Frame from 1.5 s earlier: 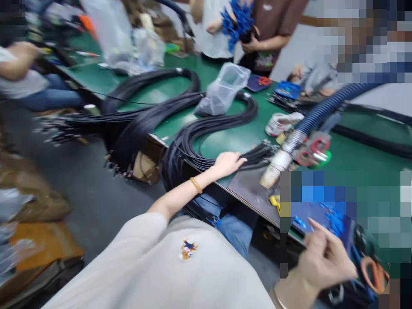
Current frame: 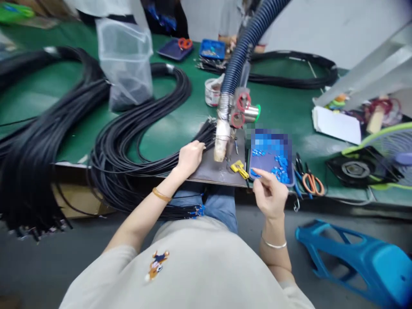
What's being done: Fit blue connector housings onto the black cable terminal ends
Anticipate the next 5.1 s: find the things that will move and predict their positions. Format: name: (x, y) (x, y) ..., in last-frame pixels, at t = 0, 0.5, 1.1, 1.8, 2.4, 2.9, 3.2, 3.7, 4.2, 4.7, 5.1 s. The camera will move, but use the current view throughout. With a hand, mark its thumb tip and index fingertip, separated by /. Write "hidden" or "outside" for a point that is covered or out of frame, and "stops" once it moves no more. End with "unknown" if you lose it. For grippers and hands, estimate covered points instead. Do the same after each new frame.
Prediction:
single black cable with terminal end: hidden hidden hidden (172, 189) (173, 178) (169, 182) (170, 183) (194, 188) stops
left hand: (204, 147)/(205, 148) (204, 153)/(206, 150) (212, 167)/(216, 164) (223, 187)/(224, 185) (210, 156)/(212, 154) (214, 179)/(214, 173) (215, 181)/(215, 176) (196, 156)/(200, 151) (193, 163)/(204, 155) (188, 158)/(193, 145) (192, 135)/(188, 128)
right hand: (256, 180)/(251, 170) (271, 162)/(272, 164) (266, 161)/(269, 163) stops

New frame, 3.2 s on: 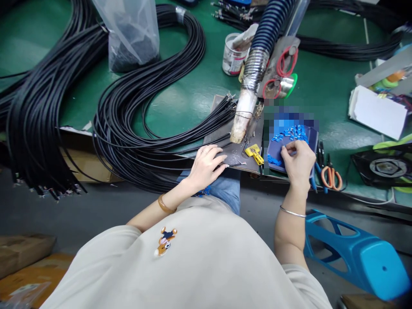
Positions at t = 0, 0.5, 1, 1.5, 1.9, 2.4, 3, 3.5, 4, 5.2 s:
S-shaped bundle of black cables: (113, 112) (111, 115) (107, 113) (107, 114) (111, 112) (114, 116) (119, 111) (123, 111) stops
single black cable with terminal end: (178, 161) (205, 170) (205, 170) (205, 170) (205, 170) (205, 170) (205, 170) (177, 182) (185, 179) (223, 166)
left hand: (225, 164)/(226, 158) (207, 134)/(211, 130) (203, 142)/(217, 134) (198, 136)/(204, 122) (204, 108)/(200, 99) (223, 135)/(214, 109) (224, 139)/(215, 115) (203, 182)/(203, 184) (219, 179)/(219, 182) (237, 167)/(238, 169)
right hand: (284, 149)/(286, 151) (284, 149)/(286, 152) (284, 148)/(286, 151) (284, 148)/(286, 151) (283, 148)/(286, 151) (284, 149)/(286, 151) (292, 147)/(292, 149) (284, 149)/(284, 151) (282, 148)/(283, 151) (243, 165)/(243, 166)

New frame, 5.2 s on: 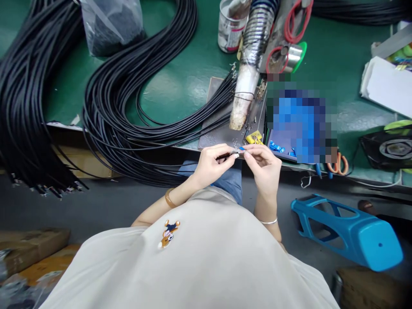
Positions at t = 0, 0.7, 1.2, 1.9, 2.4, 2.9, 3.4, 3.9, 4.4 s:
single black cable with terminal end: (222, 156) (225, 153) (224, 156) (226, 163) (227, 156) (227, 152) stops
small blue connector housing: (242, 149) (251, 146) (240, 150) (239, 154) (249, 146) (245, 154) (244, 152) (248, 150) (245, 154)
left hand: (237, 156)/(238, 158) (241, 155)/(234, 160) (244, 159)/(235, 163) (244, 171)/(236, 174) (244, 161)/(239, 163) (247, 155)/(237, 160) (242, 153)/(234, 157) stops
right hand: (245, 154)/(244, 155) (249, 156)/(247, 154) (242, 158)/(241, 157) (243, 162)/(242, 161) (250, 157)/(250, 156) (249, 162)/(250, 162) (251, 161)/(253, 161) (256, 156)/(257, 157) (254, 157)/(256, 159)

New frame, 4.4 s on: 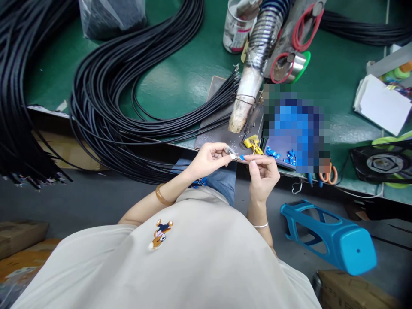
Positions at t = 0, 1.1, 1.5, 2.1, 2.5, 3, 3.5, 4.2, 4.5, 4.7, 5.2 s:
single black cable with terminal end: (224, 153) (228, 156) (227, 151) (228, 147) (223, 149) (226, 156) (226, 156) (227, 153) (227, 151) (227, 149) (229, 146)
small blue connector housing: (241, 158) (241, 149) (253, 146) (248, 144) (250, 148) (249, 155) (244, 157) (246, 154) (241, 155) (244, 150) (241, 147)
left hand: (238, 158)/(232, 160) (244, 157)/(233, 165) (243, 147)/(230, 157) (247, 144)/(233, 155) (238, 147)/(228, 156) (239, 161)/(233, 164) (241, 161)/(233, 163) (244, 157)/(230, 162) (240, 156)/(232, 160) (240, 153)/(233, 159) (241, 149)/(235, 154)
right hand: (251, 161)/(252, 163) (241, 158)/(240, 158) (251, 155)/(251, 154) (246, 153)/(245, 152) (254, 155)/(254, 155) (252, 159)/(255, 160) (252, 159)/(255, 162) (249, 161)/(252, 162) (246, 162)/(248, 162) (251, 158)/(252, 158) (243, 157)/(242, 159)

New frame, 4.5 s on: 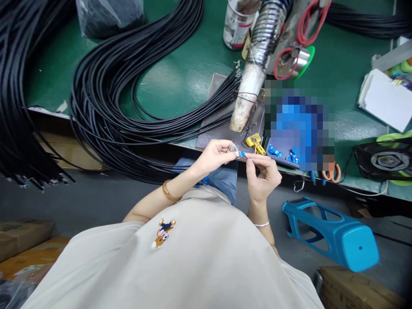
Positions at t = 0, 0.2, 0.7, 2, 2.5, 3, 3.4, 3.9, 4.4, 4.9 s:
single black cable with terminal end: (229, 150) (229, 148) (230, 145) (231, 144) (231, 146) (218, 170) (205, 152) (220, 149) (229, 145) (230, 144)
small blue connector housing: (243, 154) (246, 149) (243, 145) (245, 143) (244, 146) (233, 173) (218, 154) (234, 151) (242, 148) (246, 144)
left hand: (242, 155)/(234, 159) (242, 152)/(235, 158) (243, 148)/(237, 153) (242, 144)/(239, 149) (241, 150)/(238, 155) (229, 174)/(228, 177) (214, 155)/(208, 160) (233, 154)/(226, 157) (240, 150)/(234, 155) (241, 146)/(239, 151)
right hand: (248, 161)/(251, 161) (253, 156)/(254, 157) (245, 156)/(244, 158) (246, 151)/(245, 154) (249, 154)/(249, 156) (250, 148)/(258, 155) (251, 152)/(260, 163) (252, 150)/(260, 158) (250, 155)/(250, 155) (247, 153)/(248, 156)

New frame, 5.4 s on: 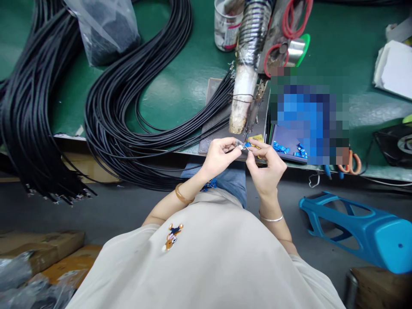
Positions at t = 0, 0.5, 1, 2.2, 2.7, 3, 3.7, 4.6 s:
single black cable with terminal end: (232, 147) (232, 148) (233, 149) (233, 146) (232, 148) (232, 146) (228, 161) (226, 160)
small blue connector housing: (247, 145) (246, 147) (246, 149) (246, 147) (247, 148) (247, 146) (249, 157) (243, 157)
left hand: (242, 149)/(242, 153) (244, 151)/(241, 153) (245, 153)/(240, 156) (244, 151)/(241, 153) (243, 151)/(240, 155) (242, 149)/(240, 154) (246, 162)/(240, 163) (241, 161)/(241, 164)
right hand: (251, 153)/(251, 157) (250, 154)/(251, 158) (249, 156)/(247, 157) (249, 154)/(249, 157) (250, 155)/(249, 157) (251, 153)/(250, 156) (255, 158)/(256, 158) (247, 162)/(241, 155)

